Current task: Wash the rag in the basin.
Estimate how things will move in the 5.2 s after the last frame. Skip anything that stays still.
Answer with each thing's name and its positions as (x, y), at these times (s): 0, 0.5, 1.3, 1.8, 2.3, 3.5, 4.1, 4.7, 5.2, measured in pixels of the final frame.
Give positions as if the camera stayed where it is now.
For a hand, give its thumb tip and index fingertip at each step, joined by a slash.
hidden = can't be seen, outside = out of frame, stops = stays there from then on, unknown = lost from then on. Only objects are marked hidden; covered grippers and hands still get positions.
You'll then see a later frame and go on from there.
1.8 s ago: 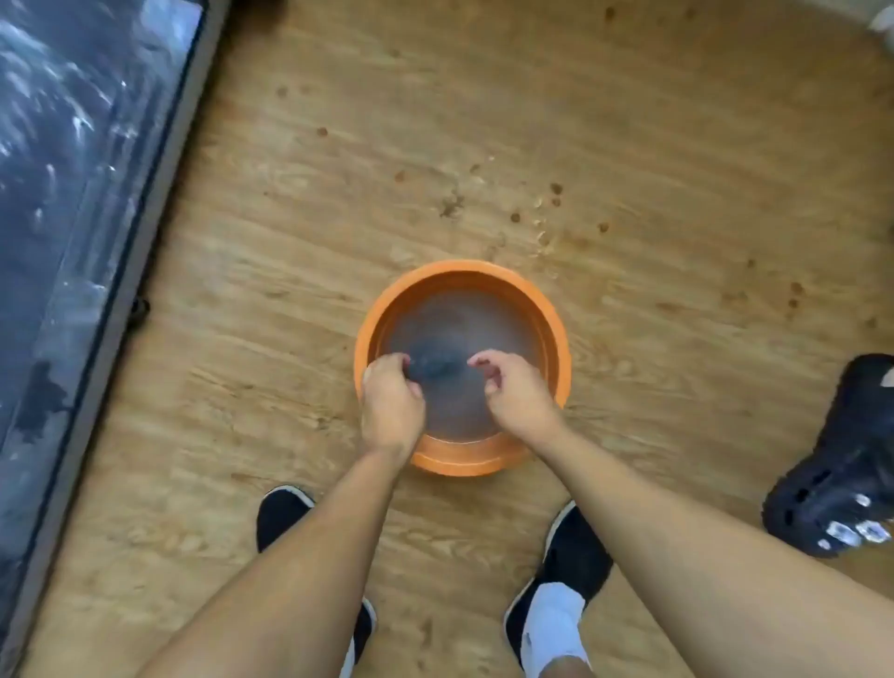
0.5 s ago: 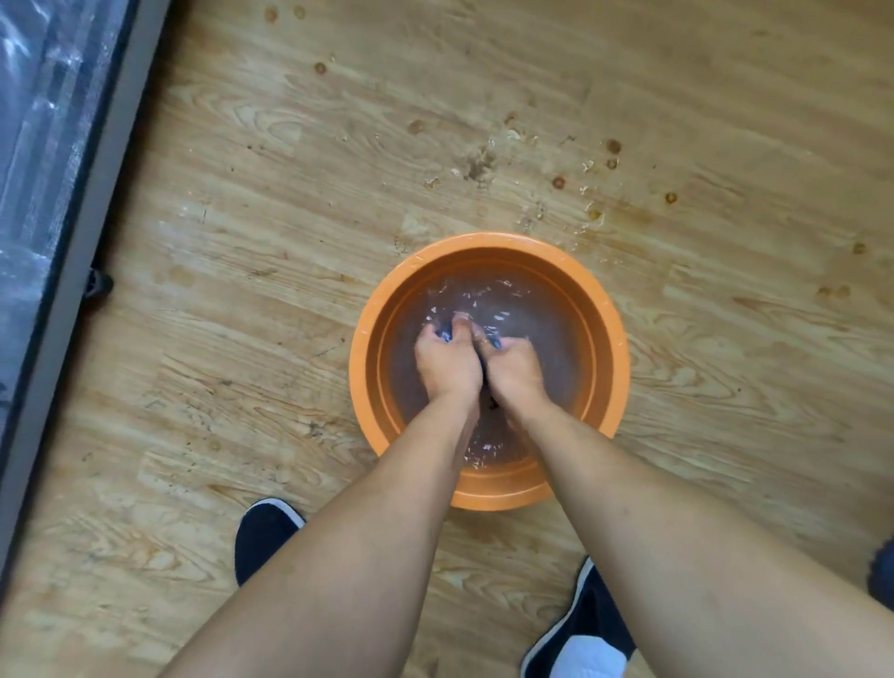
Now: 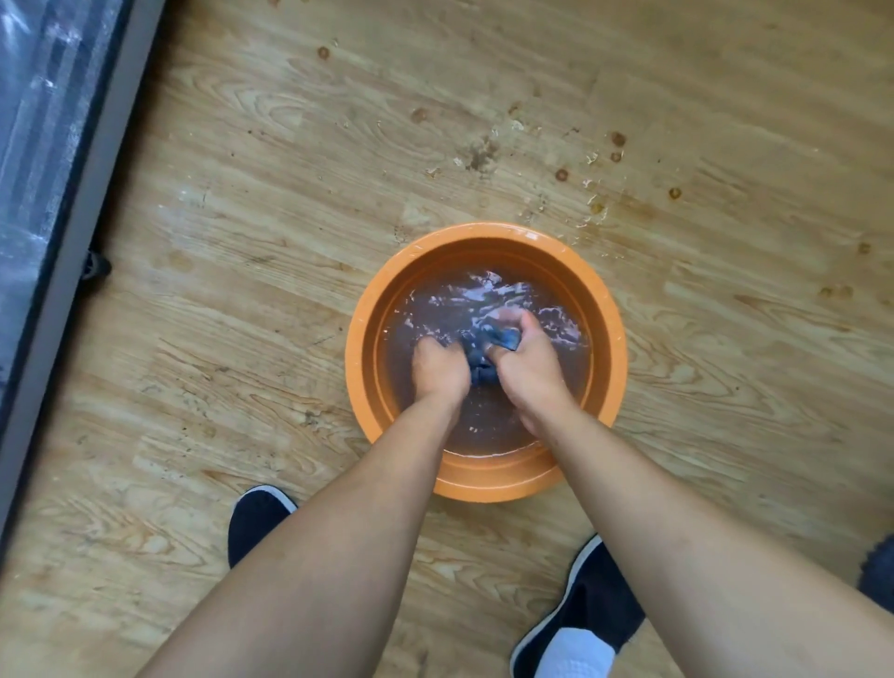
blue-gray striped rag: (485, 350) (476, 370) (484, 371) (498, 363) (485, 390) (483, 344) (498, 314) (487, 394) (500, 338)
left hand: (451, 341)/(449, 347) (418, 335)/(410, 322) (457, 323)/(472, 326) (466, 317)/(462, 334) (476, 317)/(496, 340) (460, 317)/(435, 336) (470, 317)/(498, 328) (436, 412)/(403, 372) (433, 367)/(414, 332)
right hand: (490, 349)/(489, 319) (505, 349)/(513, 361) (476, 319)/(476, 342) (524, 333)/(519, 345) (479, 312)/(476, 340) (511, 268)/(515, 311) (502, 295)/(493, 317) (533, 346)/(555, 348) (553, 341)/(547, 304)

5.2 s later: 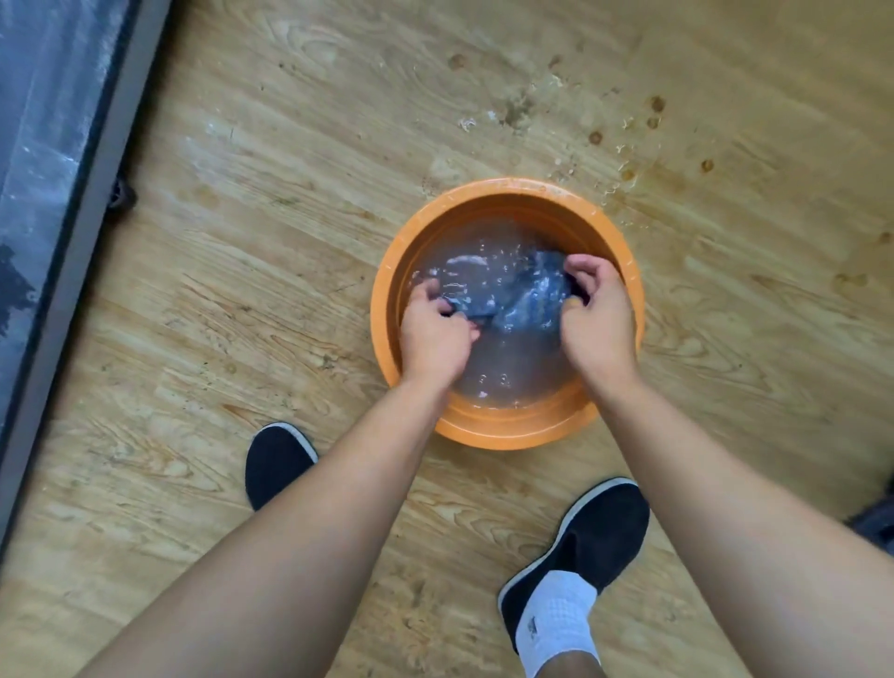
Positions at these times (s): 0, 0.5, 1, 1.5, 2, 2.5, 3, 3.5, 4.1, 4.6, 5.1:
blue-gray striped rag: (520, 298) (514, 299) (507, 289) (508, 326) (496, 318) (495, 301) (489, 327) (513, 322) (524, 328) (504, 309) (514, 315)
left hand: (452, 321)/(436, 286) (463, 261)/(464, 302) (489, 286)/(503, 294) (476, 295)/(480, 299) (500, 303)/(505, 294) (490, 314)/(507, 319) (456, 283)/(456, 301) (484, 302)/(496, 286) (513, 334)/(536, 312) (413, 358)/(436, 336) (506, 255)/(528, 272)
right hand: (571, 305)/(569, 268) (525, 288)/(537, 297) (499, 290)/(500, 289) (526, 275)/(521, 285) (490, 262)/(487, 276) (476, 305)/(485, 303) (511, 295)/(508, 301) (516, 287)/(506, 302) (523, 274)/(495, 292) (498, 257)/(507, 283) (548, 215)/(464, 279)

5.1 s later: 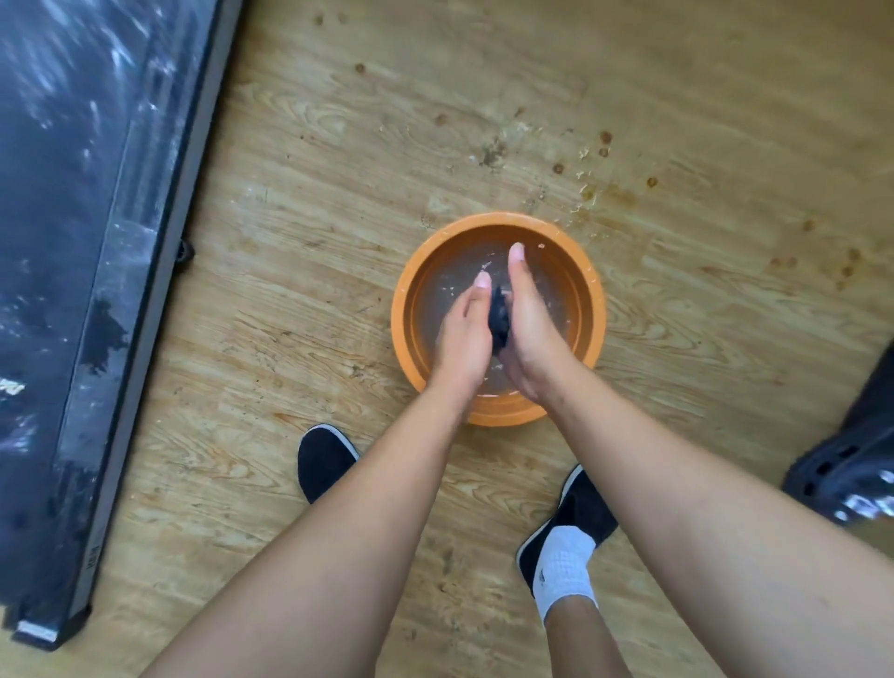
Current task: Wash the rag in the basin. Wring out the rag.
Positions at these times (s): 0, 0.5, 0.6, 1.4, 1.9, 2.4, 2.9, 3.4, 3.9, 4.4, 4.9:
blue-gray striped rag: (499, 319) (474, 297) (491, 281) hidden hidden hidden hidden hidden hidden hidden hidden
left hand: (488, 276)/(507, 286) (491, 272)/(500, 320) (499, 268)/(505, 315) unknown
right hand: (514, 247)/(460, 296) (586, 271)/(549, 293) (578, 257)/(543, 287) unknown

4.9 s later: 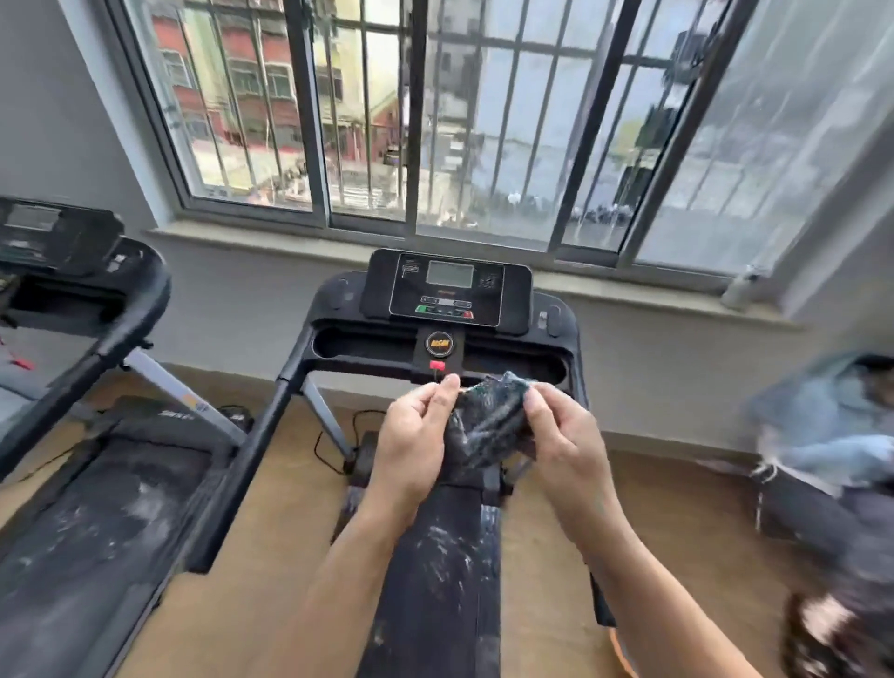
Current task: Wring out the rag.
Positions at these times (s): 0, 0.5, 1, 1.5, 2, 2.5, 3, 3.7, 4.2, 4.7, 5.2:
blue-gray striped rag: (489, 419) (478, 426) (485, 453) (507, 441) (536, 433) (539, 436) (537, 437) (552, 435) (549, 433) (555, 451) (541, 455)
left hand: (451, 375)/(478, 399) (386, 386)/(400, 402) (446, 430)/(457, 429) (457, 403)/(454, 389) (488, 417)/(489, 372) (509, 455)/(492, 397) (488, 425)/(494, 422) (506, 403)/(505, 407) (485, 413)/(488, 419) (514, 416)/(502, 430) (509, 426)/(520, 431)
right hand: (527, 386)/(500, 403) (516, 367)/(513, 368) (523, 422)/(535, 433) (571, 422)/(568, 407) (597, 404)/(582, 397) (581, 427)/(581, 373) (588, 418)/(578, 405) (609, 385)/(601, 391) (600, 394)/(592, 397) (599, 402)/(591, 407) (567, 423)/(555, 402)

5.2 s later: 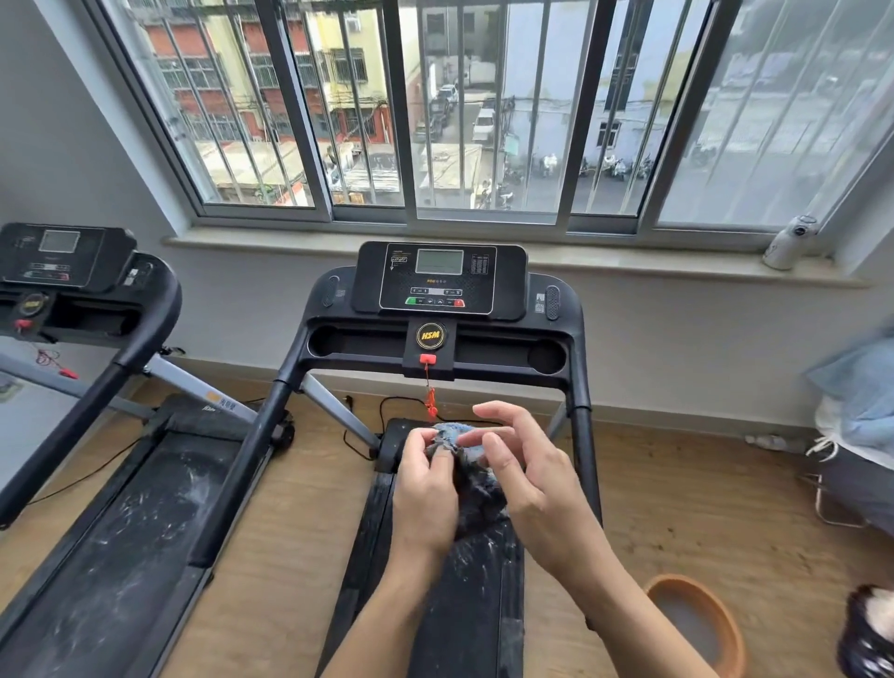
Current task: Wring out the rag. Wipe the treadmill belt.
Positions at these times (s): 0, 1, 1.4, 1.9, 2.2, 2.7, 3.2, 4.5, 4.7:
blue-gray striped rag: (468, 468) (361, 484) (375, 468) (407, 492) (413, 496) (403, 470) (404, 478) (399, 494) (395, 530)
left hand: (444, 435)/(457, 440) (357, 451)/(343, 456) (359, 458)/(355, 463) (397, 492)/(396, 493) (387, 514)/(381, 519) (386, 517)/(378, 502) (386, 518)/(378, 501) (380, 518)/(379, 501) (375, 520)/(377, 503)
right hand: (487, 436)/(474, 413) (354, 477)/(379, 475) (371, 470)/(379, 467) (403, 491)/(409, 488) (408, 496)/(412, 493) (406, 480)/(406, 475) (406, 485)/(406, 484) (384, 512)/(397, 491) (386, 552)/(394, 531)

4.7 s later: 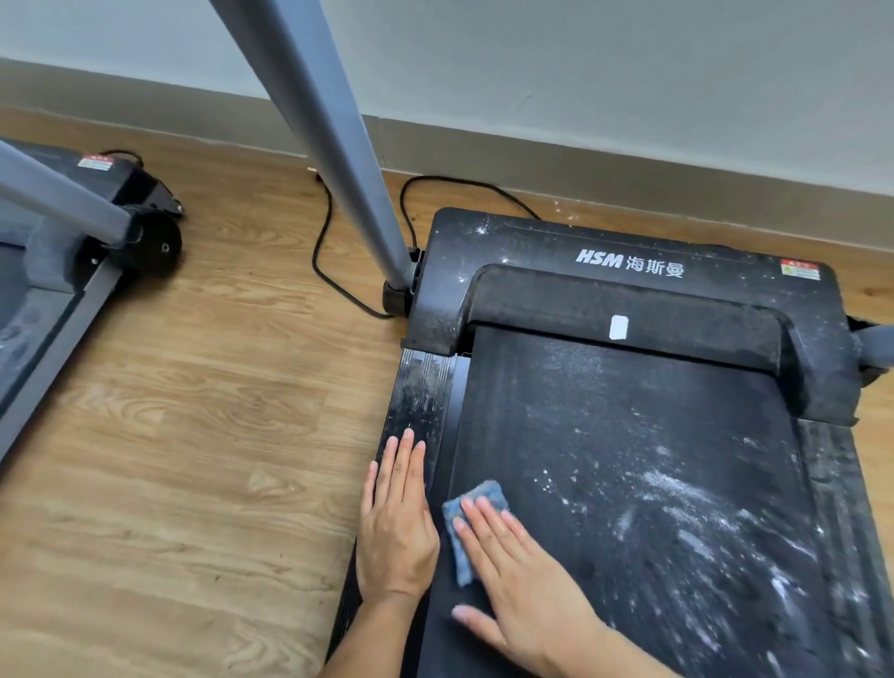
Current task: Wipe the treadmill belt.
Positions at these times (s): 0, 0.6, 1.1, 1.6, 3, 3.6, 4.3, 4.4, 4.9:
blue-gray striped rag: (475, 527) (505, 566) (540, 414) (566, 375) (614, 422) (595, 424) (617, 526) (611, 577) (665, 500)
left hand: (413, 494)/(415, 444) (418, 491)/(413, 442) (421, 490)/(415, 441) (421, 488)/(415, 443) (427, 486)/(412, 443) stops
right hand: (455, 608)/(470, 526) (496, 620)/(503, 557) (504, 495)/(531, 407) (524, 424)/(555, 362) (571, 501)/(599, 412) (554, 506)/(579, 416) (586, 630)/(606, 525) outside/(606, 574) (617, 574)/(651, 487)

